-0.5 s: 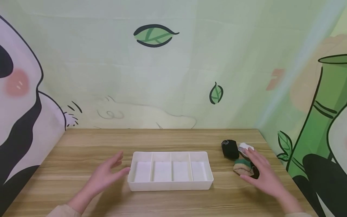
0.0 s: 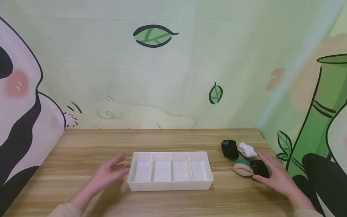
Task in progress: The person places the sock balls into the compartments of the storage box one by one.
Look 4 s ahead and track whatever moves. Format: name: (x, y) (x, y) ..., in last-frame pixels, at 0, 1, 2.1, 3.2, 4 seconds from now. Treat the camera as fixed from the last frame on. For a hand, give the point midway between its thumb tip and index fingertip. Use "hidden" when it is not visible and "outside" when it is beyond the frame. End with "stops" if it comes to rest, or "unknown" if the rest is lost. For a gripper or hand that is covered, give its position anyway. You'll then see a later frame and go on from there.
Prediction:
left hand: (129, 156) (134, 159) stops
right hand: (246, 158) (251, 161) (249, 164) (254, 164) (244, 159)

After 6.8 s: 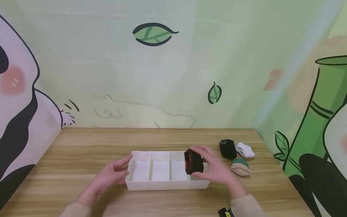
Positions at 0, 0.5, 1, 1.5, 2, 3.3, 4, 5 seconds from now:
dark brown sock ball with orange stripe: (194, 162) (180, 165) (168, 164) (157, 164) (150, 165) (139, 165) (139, 168) (140, 170)
right hand: (188, 157) (175, 159) (164, 159) (155, 159) (148, 159) (138, 159) (138, 159) (148, 160)

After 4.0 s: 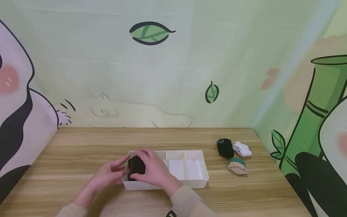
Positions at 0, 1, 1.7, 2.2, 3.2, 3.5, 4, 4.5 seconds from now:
right hand: (135, 158) (145, 160) (162, 160) (172, 157) (197, 156) (205, 156) (217, 156) (227, 156)

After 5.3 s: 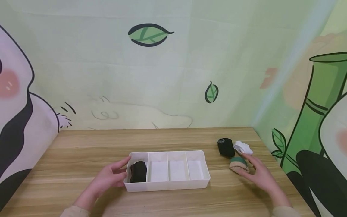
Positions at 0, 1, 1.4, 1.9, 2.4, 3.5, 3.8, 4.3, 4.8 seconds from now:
beige and green sock ball: (239, 165) (238, 166) (237, 167) (234, 165) (232, 163) (221, 160) (217, 159) (205, 159) (194, 160)
right hand: (233, 157) (230, 159) (229, 160) (228, 157) (226, 157) (216, 154) (213, 154) (202, 154) (190, 156)

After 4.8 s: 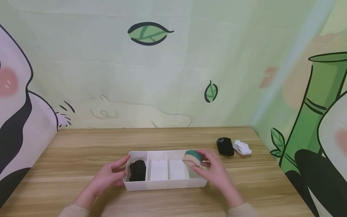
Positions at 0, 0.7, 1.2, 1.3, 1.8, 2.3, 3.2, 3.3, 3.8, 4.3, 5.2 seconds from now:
beige and green sock ball: (193, 159) (177, 160) (167, 163) (165, 163) (160, 162) (159, 161) (158, 173) stops
right hand: (189, 155) (174, 156) (166, 158) (165, 158) (159, 158) (158, 157) (159, 158) (160, 158) (166, 158) (179, 157) (202, 156)

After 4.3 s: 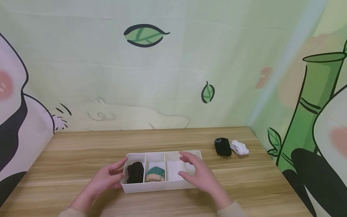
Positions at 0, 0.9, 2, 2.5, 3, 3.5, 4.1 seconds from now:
right hand: (177, 158) (200, 157) (221, 156) (229, 150) (232, 144) stops

